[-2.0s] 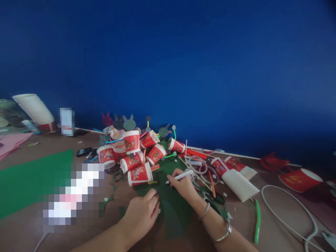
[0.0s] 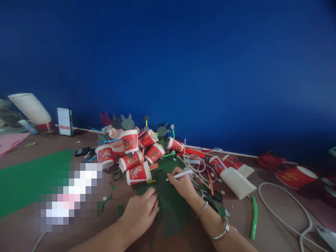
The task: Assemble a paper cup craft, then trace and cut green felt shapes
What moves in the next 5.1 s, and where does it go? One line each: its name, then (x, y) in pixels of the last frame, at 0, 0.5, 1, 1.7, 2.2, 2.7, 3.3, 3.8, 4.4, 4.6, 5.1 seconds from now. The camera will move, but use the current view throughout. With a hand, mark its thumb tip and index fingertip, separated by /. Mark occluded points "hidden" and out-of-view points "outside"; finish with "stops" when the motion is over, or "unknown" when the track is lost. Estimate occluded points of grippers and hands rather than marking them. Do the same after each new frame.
white marker pen: (180, 175) (180, 175) (180, 177) (176, 179) (176, 179) (175, 179) (174, 180) (183, 174) (180, 177) stops
right hand: (169, 174)/(173, 180) (170, 174)/(174, 180) (168, 176)/(172, 182) (165, 179)/(170, 183) (165, 179)/(169, 183) (164, 178)/(169, 183) (163, 180)/(168, 184) (171, 169)/(172, 174) (169, 176)/(176, 182) stops

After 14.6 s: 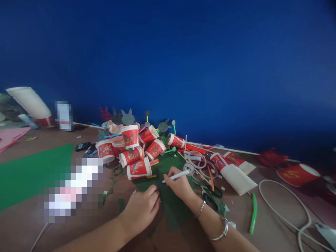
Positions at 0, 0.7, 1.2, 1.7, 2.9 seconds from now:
white marker pen: (176, 176) (186, 169) (190, 170) (188, 188) (187, 159)
dark green rounded felt sheet: (169, 194) (169, 194) (169, 194) (169, 194) (176, 189)
left hand: (157, 198)/(160, 197) (156, 197)/(160, 197) (158, 189)/(159, 169) (175, 197)/(175, 174) (166, 190)/(164, 172)
right hand: (165, 175)/(170, 180) (174, 165)/(179, 174) (180, 164)/(179, 173) (175, 181)/(177, 192) (190, 168)/(186, 166)

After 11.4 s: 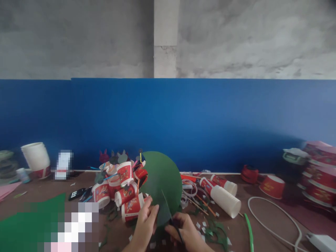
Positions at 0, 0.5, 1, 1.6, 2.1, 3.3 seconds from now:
right hand: (163, 227)/(165, 228) (164, 227)/(165, 232) (169, 227)/(167, 231) (168, 230)/(164, 211) (170, 228)/(165, 206) (168, 226)/(165, 214)

